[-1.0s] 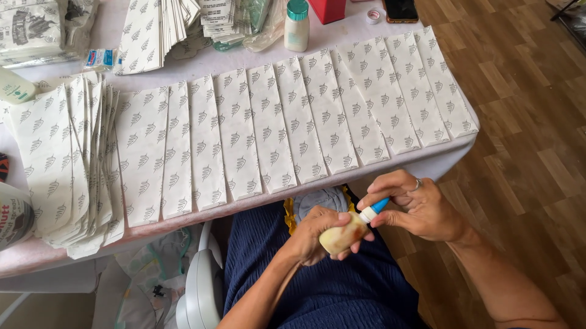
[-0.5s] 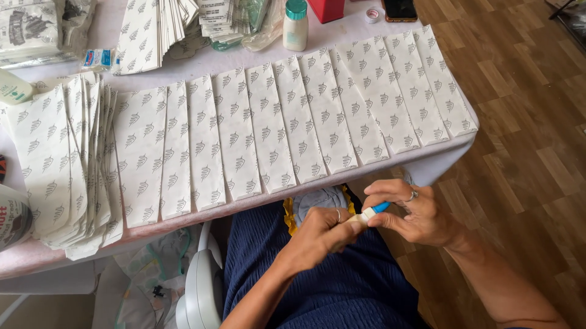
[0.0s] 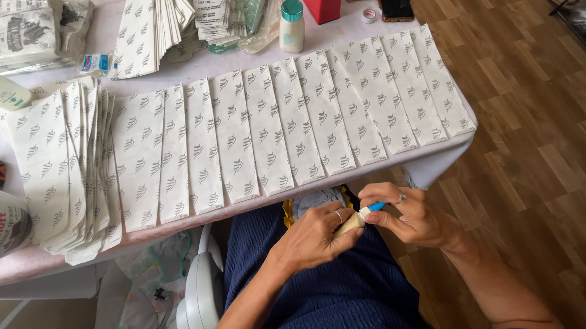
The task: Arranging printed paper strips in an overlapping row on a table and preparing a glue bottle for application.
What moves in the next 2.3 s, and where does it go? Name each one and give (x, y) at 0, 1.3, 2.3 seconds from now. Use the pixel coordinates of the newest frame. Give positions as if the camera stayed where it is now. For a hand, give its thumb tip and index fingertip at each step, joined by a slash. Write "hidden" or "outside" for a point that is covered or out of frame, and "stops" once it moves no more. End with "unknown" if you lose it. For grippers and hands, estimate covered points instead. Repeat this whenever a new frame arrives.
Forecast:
small glue bottle with blue nozzle: (351, 224) (325, 165) (286, 160)
left hand: (359, 230)/(355, 223) (336, 173)/(319, 151) (311, 161)/(279, 149)
right hand: (368, 216)/(363, 195) (338, 163)/(331, 133) (323, 201)/(342, 170)

